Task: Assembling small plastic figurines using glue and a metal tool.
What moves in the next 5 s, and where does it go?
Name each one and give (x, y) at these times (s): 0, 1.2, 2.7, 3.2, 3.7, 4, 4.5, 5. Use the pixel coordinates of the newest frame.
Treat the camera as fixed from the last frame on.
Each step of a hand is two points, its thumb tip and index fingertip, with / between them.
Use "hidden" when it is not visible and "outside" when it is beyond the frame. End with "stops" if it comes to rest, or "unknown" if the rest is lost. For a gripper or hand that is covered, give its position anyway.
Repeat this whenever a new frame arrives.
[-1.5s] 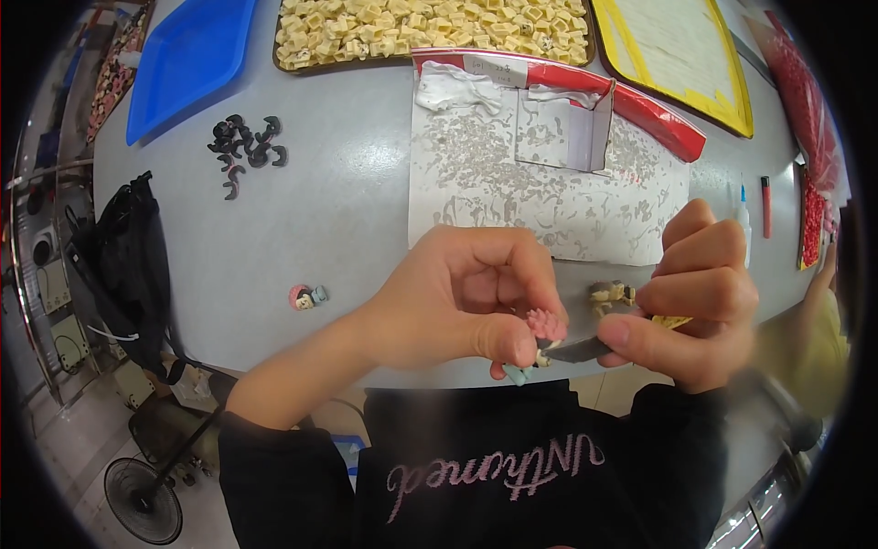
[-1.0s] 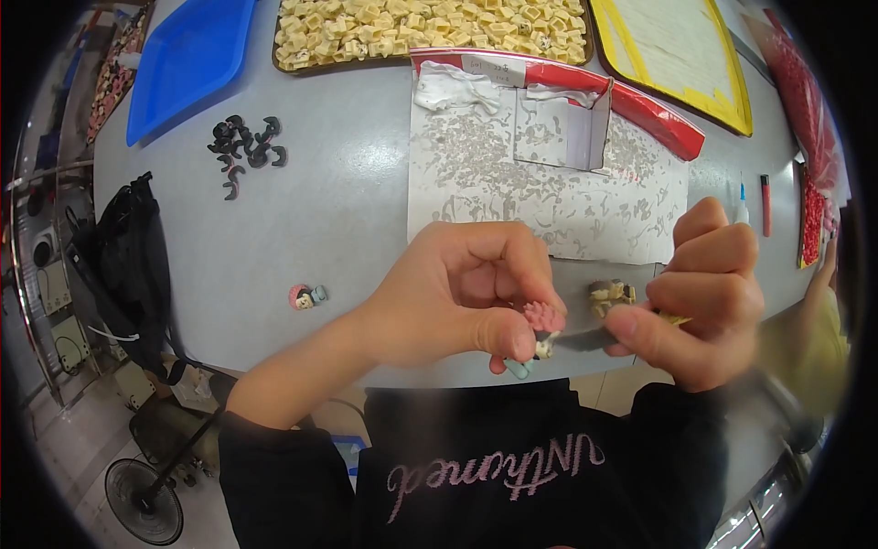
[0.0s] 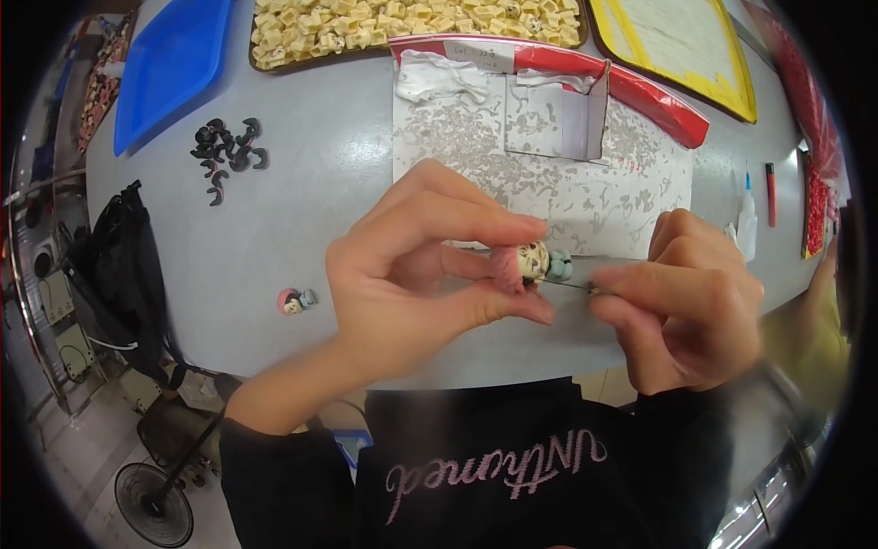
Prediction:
pink-haired figurine with teal body: (531, 264) (530, 268) (540, 277) (540, 281) (540, 280) (543, 281) (541, 280) (528, 269)
metal blade tool with yellow handle: (593, 290) (585, 293) (589, 307) (594, 307) (601, 317) (595, 309) (594, 310) (574, 309)
left hand: (538, 321)/(522, 230) (537, 337)/(517, 237) (543, 347)/(527, 254) (544, 346)/(522, 256) (541, 330)/(519, 256) (545, 336)/(523, 262) (538, 322)/(517, 258) (502, 279)/(492, 262)
right hand: (588, 301)/(629, 279) (574, 304)/(620, 275) (586, 319)/(616, 291) (596, 322)/(622, 298) (593, 334)/(615, 308) (589, 326)/(616, 297) (590, 326)/(617, 298) (576, 315)/(608, 292)

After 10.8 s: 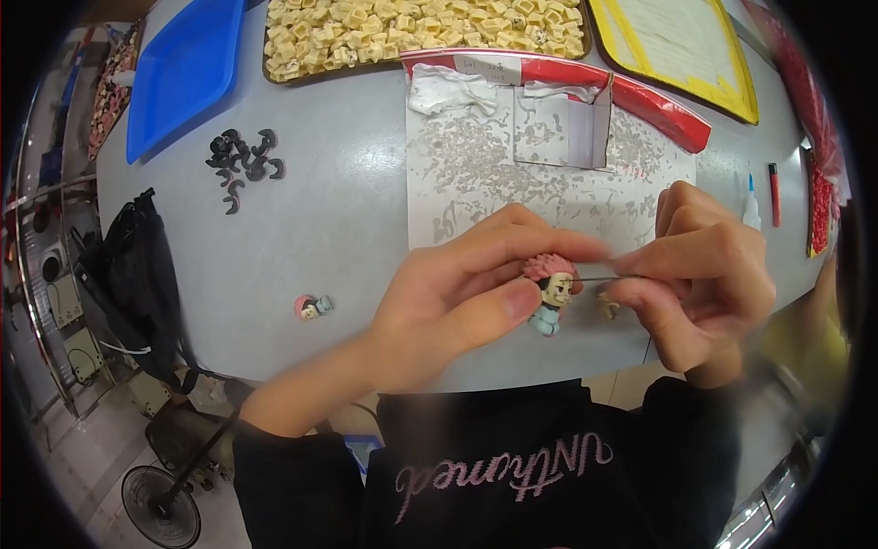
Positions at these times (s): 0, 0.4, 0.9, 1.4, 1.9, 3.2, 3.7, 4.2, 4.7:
pink-haired figurine with teal body: (551, 291) (540, 291) (528, 289) (531, 285) (528, 287) (533, 286) (547, 296) stops
metal blade tool with yellow handle: (613, 279) (602, 278) (591, 281) (589, 276) (584, 268) (590, 253) (610, 267) (603, 269) (602, 266)
left hand: (543, 292)/(585, 245) (522, 294)/(579, 249) (507, 287)/(563, 278) (501, 287)/(563, 272) (506, 285)/(566, 275) (508, 281)/(566, 266) (519, 293)/(581, 264) stops
right hand: (603, 297)/(643, 262) (592, 298)/(630, 261) (575, 305)/(615, 266) (568, 302)/(613, 262) (574, 300)/(612, 252) (582, 264)/(616, 245) (607, 285)/(647, 251) (594, 300)/(637, 253) (593, 305)/(635, 252)

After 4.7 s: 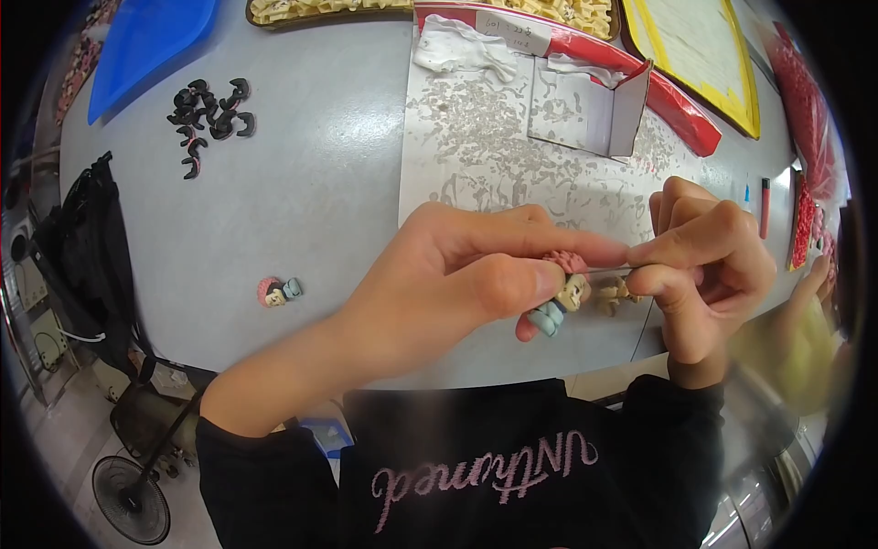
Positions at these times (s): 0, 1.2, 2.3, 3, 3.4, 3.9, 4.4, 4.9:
pink-haired figurine with teal body: (565, 292) (566, 310) (569, 318) (575, 334) (585, 339) (585, 346) (586, 351) (578, 332)
metal blade tool with yellow handle: (627, 268) (630, 281) (637, 288) (651, 305) (650, 316) (654, 309) (649, 350) (650, 321)
left hand: (546, 289)/(595, 258) (556, 304)/(597, 269) (551, 320)/(604, 276) (582, 326)/(609, 286) (600, 317)/(617, 299) (604, 328)/(616, 298) (617, 351)/(617, 295) (618, 341)/(609, 280)
right hand: (620, 310)/(658, 255) (632, 326)/(660, 266) (634, 348)/(663, 272) (661, 374)/(670, 283) (639, 401)/(674, 295) (621, 375)/(674, 293) (629, 414)/(681, 321) (632, 385)/(683, 304)

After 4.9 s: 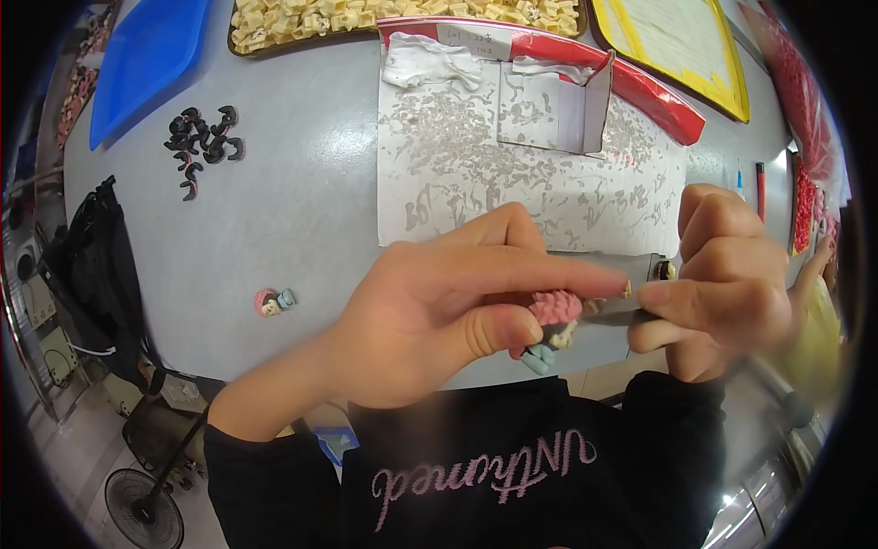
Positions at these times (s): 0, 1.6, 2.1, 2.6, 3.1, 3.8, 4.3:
pink-haired figurine with teal body: (554, 329) (555, 314) (559, 316) (572, 324) (558, 314) (577, 324) (563, 319)
metal blade tool with yellow handle: (632, 317) (620, 322) (639, 312) (658, 313) (633, 305) (652, 312) (639, 302)
left hand: (585, 337)/(591, 277) (573, 361)/(584, 253) (578, 346)/(585, 252) (587, 333)/(589, 255) (582, 320)/(580, 253) (597, 327)/(587, 257) (588, 327)/(583, 255)
right hand: (617, 383)/(666, 298) (603, 393)/(653, 295) (608, 387)/(663, 289) (608, 394)/(669, 283) (599, 363)/(662, 290) (612, 377)/(672, 294) (609, 382)/(667, 289)

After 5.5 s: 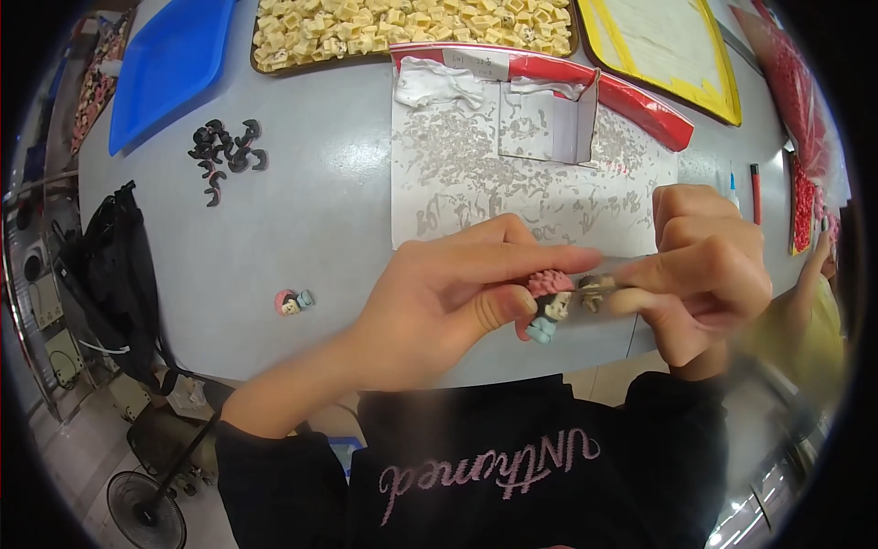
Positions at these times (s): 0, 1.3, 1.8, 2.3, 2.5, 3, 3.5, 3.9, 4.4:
pink-haired figurine with teal body: (550, 305) (552, 304) (556, 308) (553, 306) (551, 310) (547, 316) (545, 333) (544, 368) (547, 374)
metal blade tool with yellow handle: (612, 285) (616, 289) (626, 282) (615, 302) (618, 305) (620, 316) (614, 331) (611, 357) (604, 369)
left hand: (564, 303)/(577, 255) (559, 305)/(582, 268) (556, 311)/(579, 264) (562, 308)/(581, 264) (564, 303)/(586, 278) (567, 303)/(583, 293) (562, 323)/(575, 311) (559, 358)/(571, 353) (558, 366)/(569, 365)
right hand: (602, 319)/(642, 270) (605, 337)/(644, 275) (610, 326)/(651, 267) (598, 355)/(636, 286) (602, 353)/(638, 291) (606, 358)/(626, 311) (612, 379)/(628, 325) (612, 375)/(632, 343) (606, 403)/(624, 350)

